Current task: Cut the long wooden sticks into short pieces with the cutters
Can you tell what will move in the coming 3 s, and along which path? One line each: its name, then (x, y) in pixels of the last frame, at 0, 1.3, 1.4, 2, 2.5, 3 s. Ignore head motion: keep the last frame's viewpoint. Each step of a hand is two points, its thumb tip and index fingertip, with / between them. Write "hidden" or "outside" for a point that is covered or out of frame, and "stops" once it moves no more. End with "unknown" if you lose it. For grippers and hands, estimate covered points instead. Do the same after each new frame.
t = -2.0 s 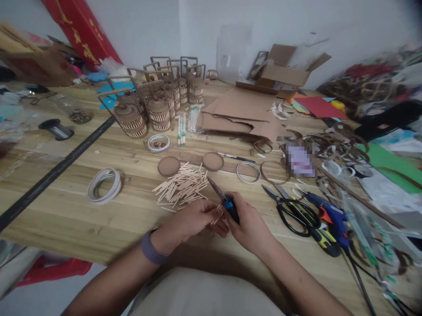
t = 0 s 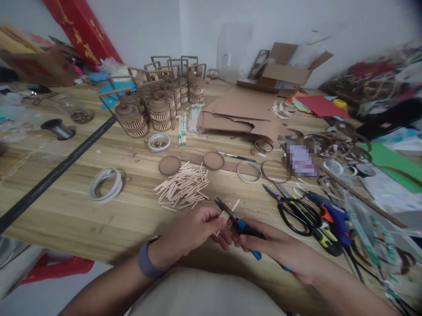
blue-handled cutting pliers: (238, 224) (237, 226) (237, 226) (238, 225) (249, 201) (224, 198)
small bunch of wooden sticks: (223, 219) (223, 217) (223, 217) (224, 216) (215, 213) hidden
left hand: (235, 218)/(231, 234) (232, 216)/(226, 231) (233, 216)/(227, 231) (229, 215)/(225, 230) (213, 212)/(211, 223) (210, 210)/(217, 214)
right hand: (236, 235)/(233, 238) (233, 239)/(225, 235) (235, 240)/(224, 234) (230, 241)/(224, 233) (241, 210)/(238, 200) (232, 210)/(224, 204)

